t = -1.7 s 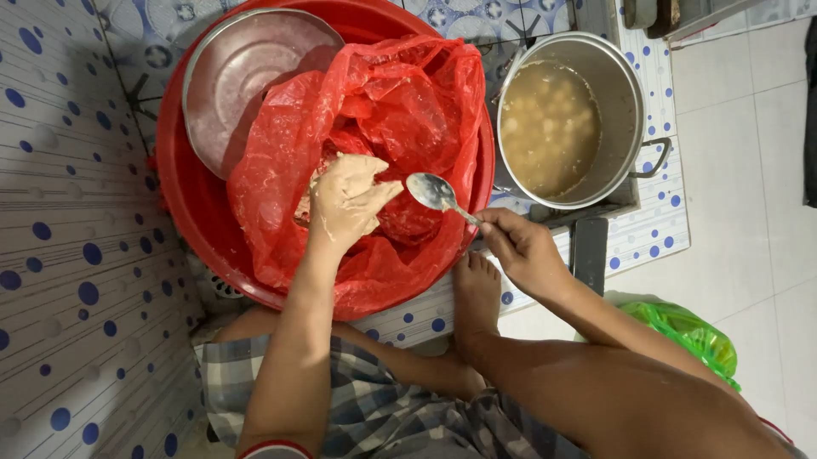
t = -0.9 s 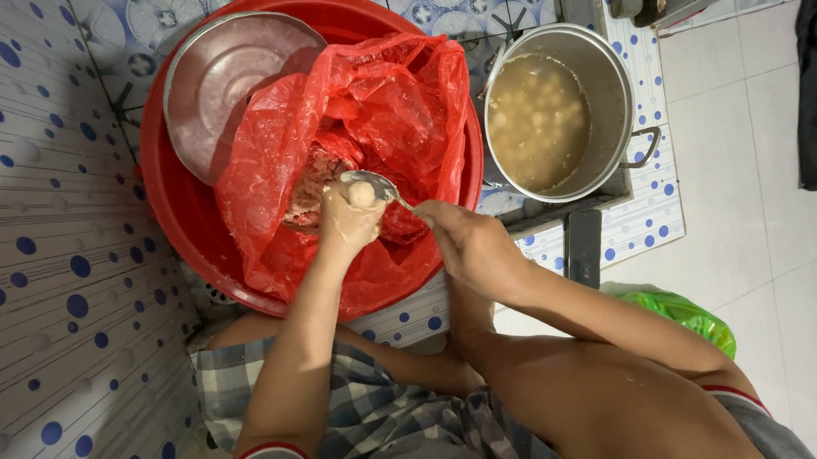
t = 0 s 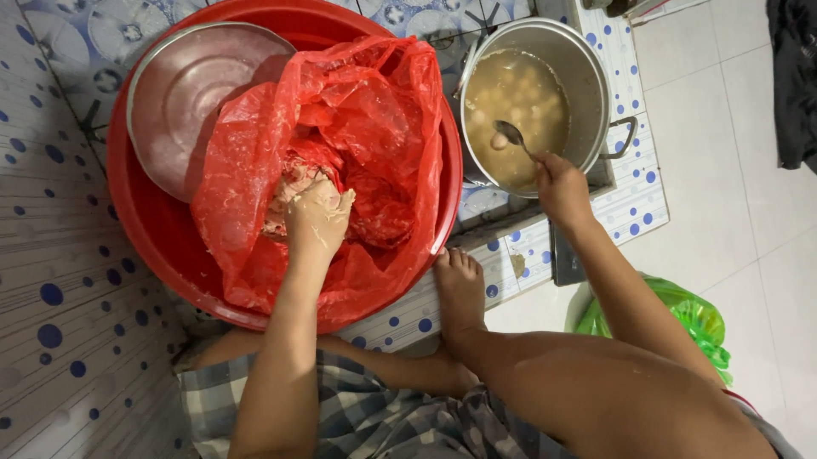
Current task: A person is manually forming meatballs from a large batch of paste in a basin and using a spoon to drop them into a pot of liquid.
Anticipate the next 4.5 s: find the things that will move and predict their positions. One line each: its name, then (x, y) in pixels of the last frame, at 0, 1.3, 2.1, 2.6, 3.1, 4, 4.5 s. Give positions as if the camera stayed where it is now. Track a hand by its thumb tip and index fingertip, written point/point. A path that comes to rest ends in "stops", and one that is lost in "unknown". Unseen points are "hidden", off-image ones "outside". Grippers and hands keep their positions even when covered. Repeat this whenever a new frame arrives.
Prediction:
metal spoon: (521, 143) (400, 234) (404, 265) stops
beige meatball: hidden (335, 195) (309, 191) stops
left hand: (347, 193)/(333, 212) (365, 187)/(356, 177) (328, 169)/(331, 186) (338, 185)/(327, 195) (348, 188)/(338, 179) (345, 184)/(333, 196) (357, 186)/(339, 165)
right hand: (539, 163)/(534, 157) (432, 244)/(421, 245) (429, 264)/(422, 273) stops

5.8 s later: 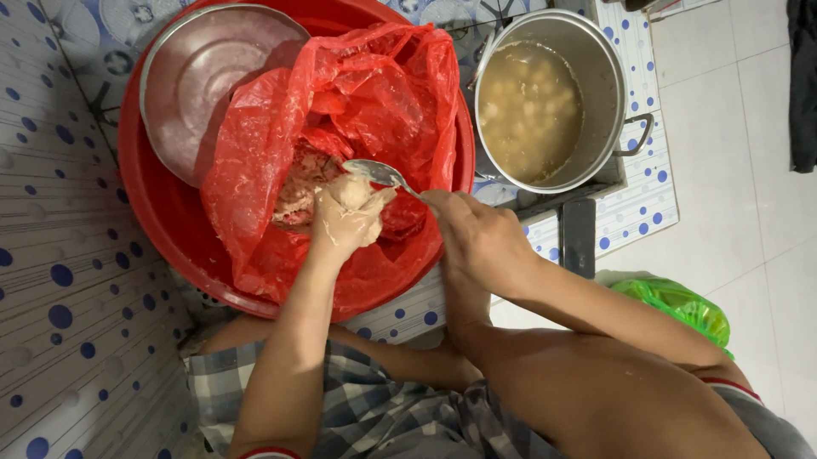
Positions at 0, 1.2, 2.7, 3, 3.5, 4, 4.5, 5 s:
metal spoon: (400, 182) (530, 138) (421, 222) (424, 228) (430, 220) stops
beige meatball: (352, 191) (510, 135) hidden hidden hidden hidden hidden hidden
left hand: (380, 194)/(363, 206) (364, 183)/(352, 198) (340, 158)/(333, 156) (346, 159)/(329, 171) (344, 161)/(343, 170) (358, 179)/(348, 187) (367, 166)/(359, 169) (393, 181)/(365, 182)
right hand: (443, 215)/(429, 201) (548, 160)/(541, 155) (455, 232)/(443, 232) (458, 237)/(446, 240) stops

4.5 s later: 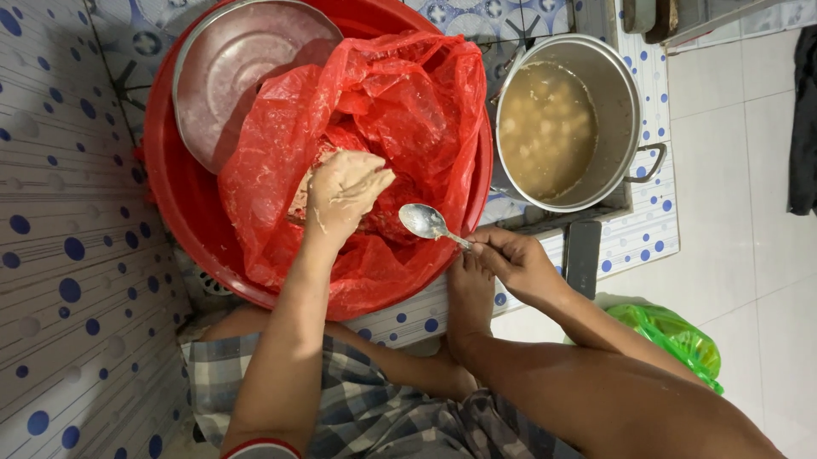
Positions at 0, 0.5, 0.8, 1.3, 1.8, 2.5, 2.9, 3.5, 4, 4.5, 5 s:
metal spoon: (443, 231) (444, 231) (444, 232) (444, 230) (442, 197) (417, 205) (443, 202) (542, 149) (455, 203) (430, 228) (394, 232)
beige meatball: (350, 175) (345, 171) (347, 172) (343, 173) (363, 184) (384, 200) (417, 192) (481, 158) (518, 138) stops
beige meatball: hidden hidden hidden hidden hidden hidden hidden hidden (362, 189) (392, 195) (361, 197)
left hand: (388, 169)/(379, 171) (411, 186)/(382, 185) (394, 172)/(375, 154) (351, 156)/(362, 174) (407, 190)/(396, 171) (397, 205)/(388, 212) (387, 193)/(377, 199) (377, 185)/(368, 197) (391, 174)/(369, 177) (423, 195)/(421, 200) (321, 152)/(354, 164)
right hand: (473, 242)/(463, 246) (474, 244)/(462, 247) (472, 244)/(461, 248) (475, 242)/(461, 245) (472, 222)/(460, 212) (445, 228)/(430, 221) (480, 216)/(468, 215) (556, 173)/(549, 161) (496, 222)/(483, 217) (462, 229)/(451, 236) (453, 253)/(428, 237)

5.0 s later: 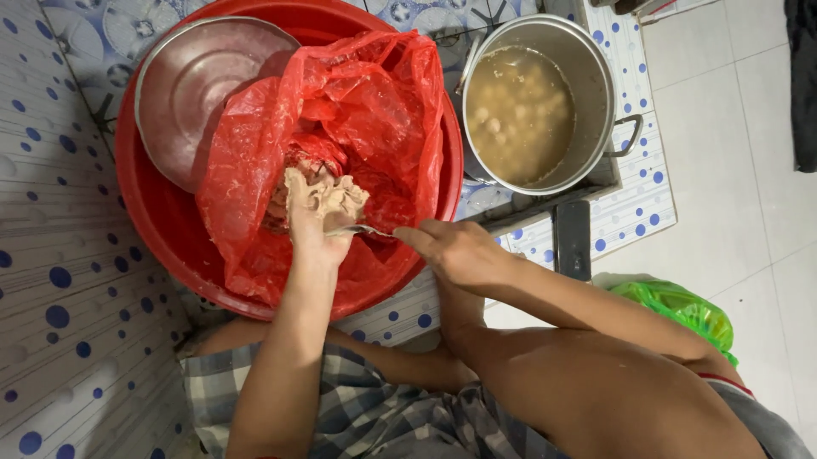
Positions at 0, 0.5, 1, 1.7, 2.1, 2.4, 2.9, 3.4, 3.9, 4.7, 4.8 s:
metal spoon: (366, 229) (416, 199) (433, 201) (436, 205) (435, 207) (435, 207) (435, 208) (434, 209) (417, 191) (382, 212) (386, 217)
beige meatball: (334, 199) (331, 201) (337, 191) (325, 196) (327, 191) (326, 193) (327, 189) (328, 188) (338, 196) (356, 205) (356, 208)
left hand: (288, 158)/(325, 168) (334, 169)/(330, 203) (369, 196)/(338, 201) (344, 185)/(336, 195) (353, 170)/(348, 167) (369, 195)/(346, 203) (354, 179)/(350, 183) (379, 189)/(348, 198) (380, 197)/(363, 182) (361, 210)/(356, 214) (365, 203)/(359, 203)
right hand: (427, 245)/(402, 231) (452, 221)/(438, 212) (467, 220)/(455, 215) (469, 224)/(458, 219) (469, 225)/(456, 220) (469, 226)/(457, 219) (468, 226)/(457, 221) (467, 226)/(456, 221) (454, 213)/(441, 203) (418, 230)/(404, 225) (423, 226)/(412, 226)

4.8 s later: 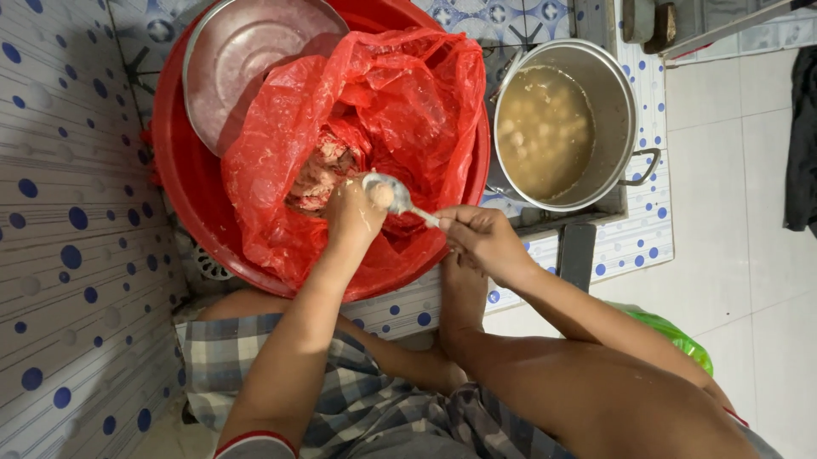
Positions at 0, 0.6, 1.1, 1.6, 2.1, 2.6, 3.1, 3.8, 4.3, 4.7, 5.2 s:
metal spoon: (410, 208) (527, 153) (538, 143) (540, 158) (592, 158) (570, 154) (562, 155) (435, 200) (399, 211) (393, 212) (387, 199)
beige meatball: (382, 195) (511, 146) hidden hidden hidden hidden hidden hidden hidden hidden hidden
lump of beige meat paste: hidden hidden hidden hidden hidden hidden hidden (359, 196) (351, 189) (346, 190) (351, 178)
left hand: (384, 194)/(377, 193) (374, 184)/(362, 191) (374, 185)/(361, 191) (374, 185)/(362, 191) (373, 183)/(361, 193) (370, 184)/(359, 192) (374, 182)/(359, 193) (321, 148)/(338, 189) (324, 142)/(337, 175) (341, 145)/(332, 143) (312, 142)/(363, 150)
right hand: (444, 222)/(433, 220) (545, 173)/(538, 168) (553, 168)/(548, 160) (555, 176)/(551, 171) (604, 174)/(603, 178) (593, 175)/(595, 179) (579, 179)/(578, 172) (461, 220)/(448, 211) (425, 233)/(411, 226) (418, 243)/(405, 228) (436, 229)/(413, 208)

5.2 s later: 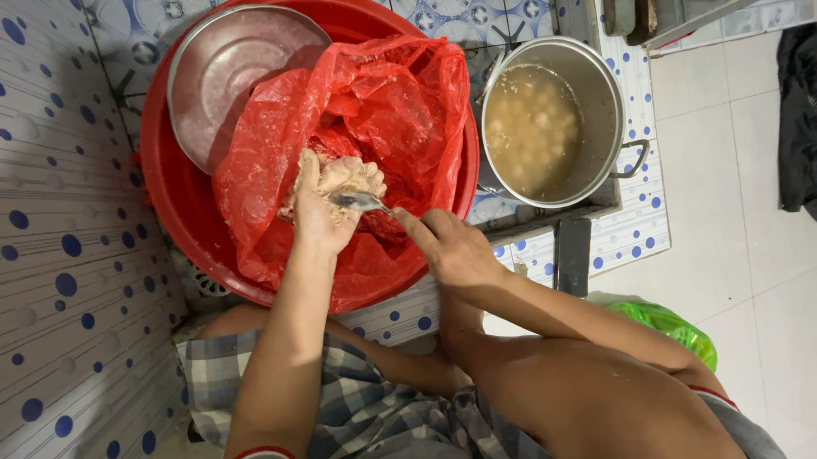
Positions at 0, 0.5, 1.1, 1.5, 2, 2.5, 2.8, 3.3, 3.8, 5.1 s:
metal spoon: (379, 207) (398, 205) (387, 210) (379, 207) (394, 184) (379, 222) (389, 205) (378, 228) (404, 209) (449, 208)
lump of beige meat paste: (342, 187) (346, 200) (344, 201) (340, 200) (346, 197) (346, 205) (351, 197) (352, 216) (376, 213) (353, 186)
left hand: (301, 154)/(352, 158) (321, 159)/(332, 198) (322, 162)/(334, 185) (317, 161)/(332, 168) (304, 158)/(359, 148) (285, 165)/(339, 136) (289, 161)/(359, 140) (299, 168)/(367, 155) (372, 170)/(403, 198) (395, 180)/(380, 174)
right hand: (429, 233)/(405, 214) (423, 228)/(411, 218) (415, 240)/(397, 220) (420, 246)/(401, 222) (438, 226)/(415, 199) (410, 247)/(391, 235) (421, 232)/(405, 218) (413, 247)/(393, 236) (451, 231)/(429, 211) (482, 230)/(465, 217)

